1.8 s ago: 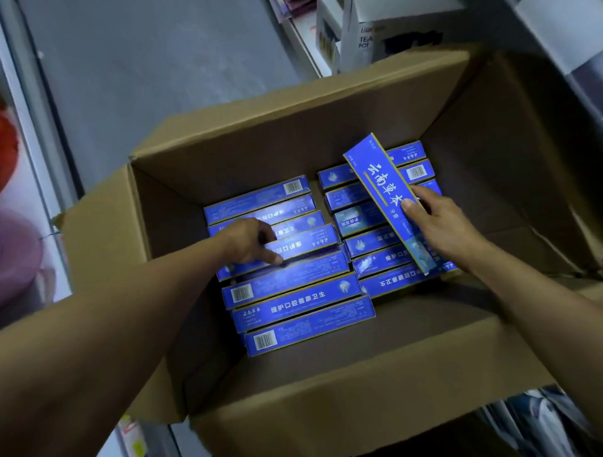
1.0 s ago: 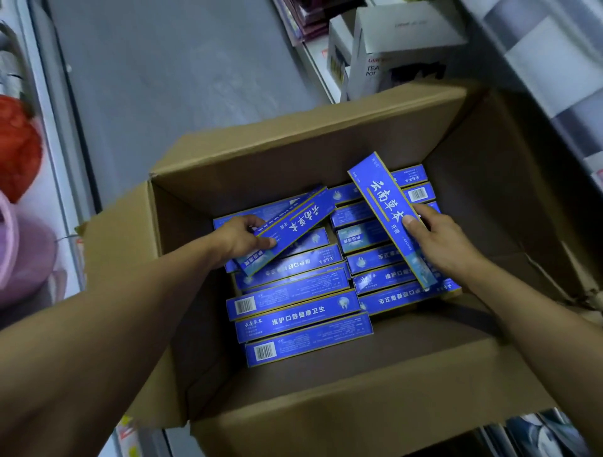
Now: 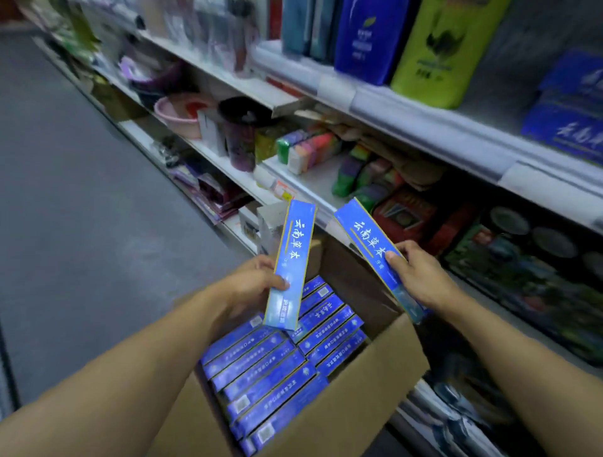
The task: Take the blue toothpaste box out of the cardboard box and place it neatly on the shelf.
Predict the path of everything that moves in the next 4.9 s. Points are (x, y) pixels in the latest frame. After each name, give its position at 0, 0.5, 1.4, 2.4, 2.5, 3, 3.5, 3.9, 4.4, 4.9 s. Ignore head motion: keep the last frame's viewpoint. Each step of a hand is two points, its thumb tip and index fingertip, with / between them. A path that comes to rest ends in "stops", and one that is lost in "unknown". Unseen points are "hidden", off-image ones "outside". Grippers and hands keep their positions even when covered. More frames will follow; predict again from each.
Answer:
blue toothpaste box: (381, 259) outside outside outside outside outside outside outside hidden hidden
blue toothpaste box: (290, 264) (416, 188) outside outside outside outside outside outside outside hidden
left hand: (288, 291)/(281, 269) (421, 198)/(412, 182) outside outside outside outside outside outside (297, 183)/(289, 151) (231, 315)/(227, 294)
right hand: (386, 251)/(389, 248) (602, 203)/(589, 204) outside outside outside outside outside outside (363, 224)/(364, 169) (306, 307)/(302, 270)

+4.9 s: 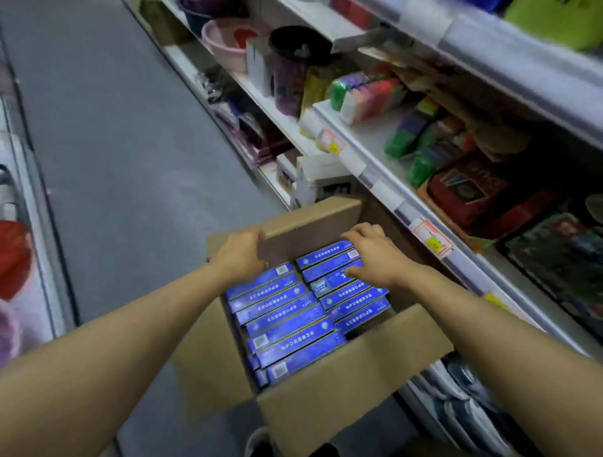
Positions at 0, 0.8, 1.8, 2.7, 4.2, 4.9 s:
blue toothpaste box: (286, 328) (294, 321) (330, 275) (342, 279) (393, 245) outside
blue toothpaste box: (296, 342) (296, 342) (296, 342) (296, 333) (293, 259) (565, 178)
left hand: (264, 262)/(261, 241) (299, 328)/(289, 315) (315, 277)/(313, 278) (294, 334)/(288, 321) (291, 244)/(287, 251) (547, 143)/(527, 149)
right hand: (341, 269)/(342, 230) (333, 298)/(331, 278) (329, 275)/(325, 277) (345, 275)/(341, 277) (400, 234)/(393, 244) outside

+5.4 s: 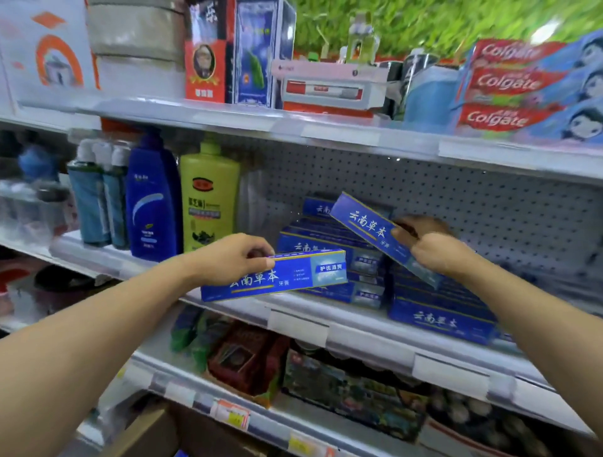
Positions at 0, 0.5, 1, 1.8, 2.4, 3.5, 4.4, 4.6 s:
blue toothpaste box: (386, 239) (344, 213) (353, 206) (353, 206) hidden hidden hidden hidden
blue toothpaste box: (274, 275) (292, 251) (326, 219) (351, 223) (340, 231) hidden hidden hidden
left hand: (275, 260)/(277, 260) (288, 241)/(290, 239) (320, 212)/(323, 206) (321, 221)/(326, 191) (205, 304)/(209, 262) outside outside outside
right hand: (391, 228)/(392, 231) (344, 203)/(347, 204) (380, 209)/(382, 189) (413, 260)/(419, 230) (304, 314)/(308, 265) outside outside outside

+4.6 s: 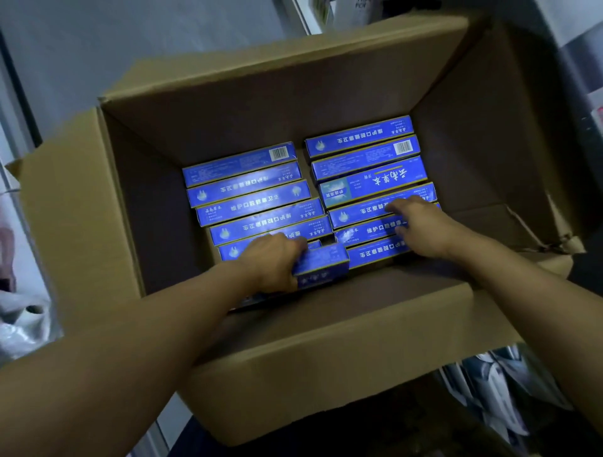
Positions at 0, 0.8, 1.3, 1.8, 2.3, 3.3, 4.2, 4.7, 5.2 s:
blue toothpaste box: (290, 273) (311, 186) (365, 186) (387, 189) (386, 190) (394, 183) (402, 181) (596, 150) hidden
blue toothpaste box: (271, 264) (271, 264) (271, 264) (271, 264) (274, 257) (300, 207) (290, 218) (288, 129) hidden
left hand: (298, 275)/(302, 247) (300, 178)/(303, 173) (291, 246)/(290, 228) (313, 260)/(328, 241) (300, 252)/(314, 224) (260, 202)/(247, 175) (293, 220)/(289, 199) (290, 109)/(288, 111) unknown
right hand: (395, 225)/(384, 206) (330, 176)/(326, 186) (375, 178)/(373, 177) (390, 180)/(387, 181) (387, 180)/(384, 183) (400, 172)/(398, 171) (410, 173)/(405, 180) (600, 125)/(574, 164) unknown

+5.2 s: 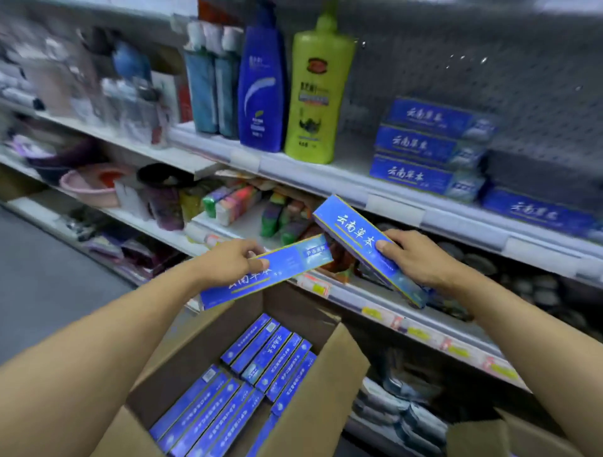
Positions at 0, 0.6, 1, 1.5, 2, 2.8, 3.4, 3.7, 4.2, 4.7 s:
blue toothpaste box: (370, 251) (577, 206) (598, 167) (551, 153) (550, 146) (550, 146) (550, 146) (550, 146) (550, 146) hidden
blue toothpaste box: (267, 271) (413, 190) (479, 158) (499, 157) (533, 156) (550, 158) (550, 155) (550, 155) (550, 155) hidden
left hand: (269, 262)/(268, 261) (415, 183)/(409, 181) (478, 151)/(471, 150) (496, 153)/(495, 149) (532, 151)/(530, 149) (545, 152)/(543, 144) (546, 136)/(563, 105) (518, 134)/(526, 104) (339, 207)/(342, 172) (213, 325)/(212, 291)
right hand: (375, 241)/(377, 255) (583, 192)/(575, 194) outside (555, 142)/(558, 142) (565, 152)/(576, 124) outside outside (581, 188)/(593, 148) (407, 228)/(407, 185) (286, 311)/(279, 274)

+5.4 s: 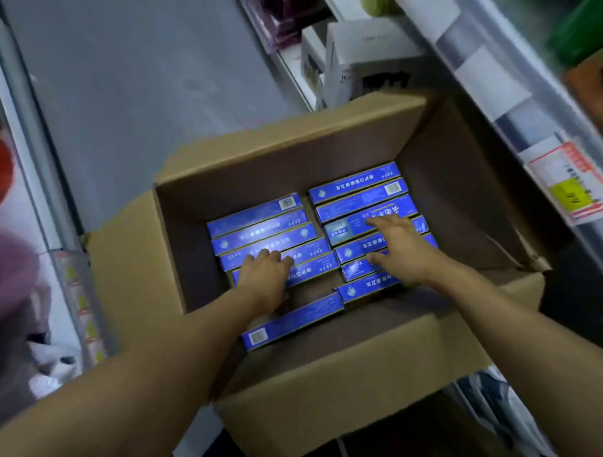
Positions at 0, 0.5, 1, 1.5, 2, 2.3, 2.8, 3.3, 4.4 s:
blue toothpaste box: (290, 274) (293, 279) (288, 274) (345, 233) (376, 232) (374, 234) (390, 216) outside hidden
blue toothpaste box: (293, 321) (293, 321) (293, 321) (293, 321) (299, 319) (289, 309) (285, 265) (343, 224) hidden
left hand: (288, 291)/(288, 258) (289, 275)/(294, 259) (287, 275)/(278, 258) (337, 239)/(331, 232) (302, 330)/(298, 300) (296, 302)/(294, 290) (296, 226)/(301, 241) (342, 148)/(322, 165) unknown
right hand: (364, 254)/(366, 215) (366, 257)/(368, 225) (359, 252)/(362, 224) (349, 223)/(343, 229) (381, 223)/(379, 233) (376, 224)/(373, 229) (397, 202)/(393, 210) outside unknown

